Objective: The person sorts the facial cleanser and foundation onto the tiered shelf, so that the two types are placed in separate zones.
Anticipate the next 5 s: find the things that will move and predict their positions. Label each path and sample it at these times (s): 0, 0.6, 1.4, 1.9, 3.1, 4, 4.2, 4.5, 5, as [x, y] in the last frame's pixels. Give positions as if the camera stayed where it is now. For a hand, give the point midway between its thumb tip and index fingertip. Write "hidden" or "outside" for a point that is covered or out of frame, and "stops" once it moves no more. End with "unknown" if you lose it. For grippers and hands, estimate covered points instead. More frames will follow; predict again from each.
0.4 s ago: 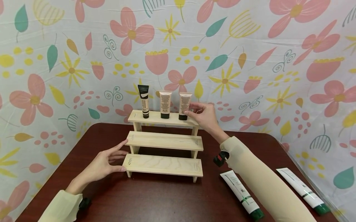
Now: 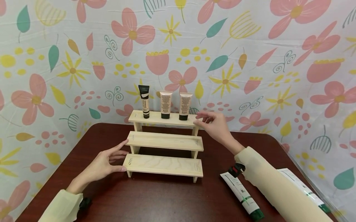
right hand: [201, 118] [223, 144] [241, 176] [247, 190] [247, 190] [244, 190] stops

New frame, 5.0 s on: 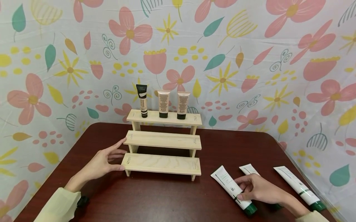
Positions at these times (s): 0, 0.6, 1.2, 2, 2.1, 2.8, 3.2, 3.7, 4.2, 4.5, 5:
white cleanser tube with green cap: [233, 189] [232, 180] [228, 168] [215, 154] [212, 152] [189, 144] [170, 135] [155, 126] [148, 122] [143, 122] [141, 122]
right hand: [241, 188] [241, 179] [237, 169] [221, 157] [218, 156] [195, 148] [175, 140] [160, 130] [153, 126] [149, 126] [147, 125]

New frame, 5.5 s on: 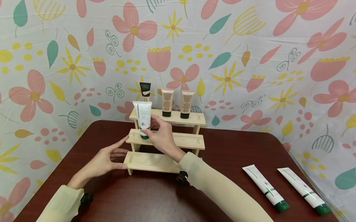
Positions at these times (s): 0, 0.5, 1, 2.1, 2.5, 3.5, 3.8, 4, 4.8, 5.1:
right hand: [150, 124] [150, 123] [151, 124] [192, 146] [209, 155] [262, 176] [272, 179] [273, 180] [270, 180] [270, 181]

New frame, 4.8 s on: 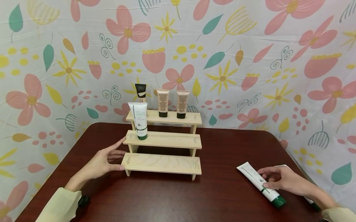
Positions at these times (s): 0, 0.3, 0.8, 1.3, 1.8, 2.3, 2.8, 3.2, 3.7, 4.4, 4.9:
white cleanser tube with green cap: [261, 184] [260, 183] [259, 184] [258, 184] [257, 183] [251, 177] [243, 172] [236, 164] [225, 156] [209, 144] [199, 134]
right hand: [267, 178] [268, 178] [267, 179] [267, 181] [266, 182] [259, 175] [251, 171] [244, 164] [232, 158] [216, 145] [206, 137]

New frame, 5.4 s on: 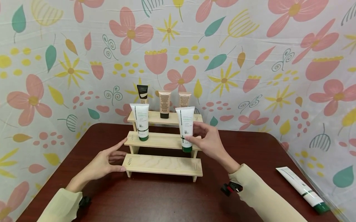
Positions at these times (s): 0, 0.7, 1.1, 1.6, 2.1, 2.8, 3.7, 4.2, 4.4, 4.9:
white cleanser tube with green cap: [186, 128] [171, 124] [166, 123] stops
right hand: [192, 130] [177, 126] [172, 125] [169, 125] [170, 125] [170, 125] [182, 131] [203, 145] [214, 148] [240, 155]

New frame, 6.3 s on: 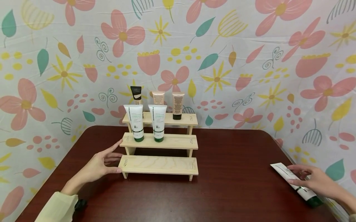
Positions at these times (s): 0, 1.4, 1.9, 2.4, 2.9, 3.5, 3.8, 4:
white cleanser tube with green cap: [295, 183] [288, 183] [288, 184] [284, 183] [280, 182] [260, 170] [255, 167] [248, 164]

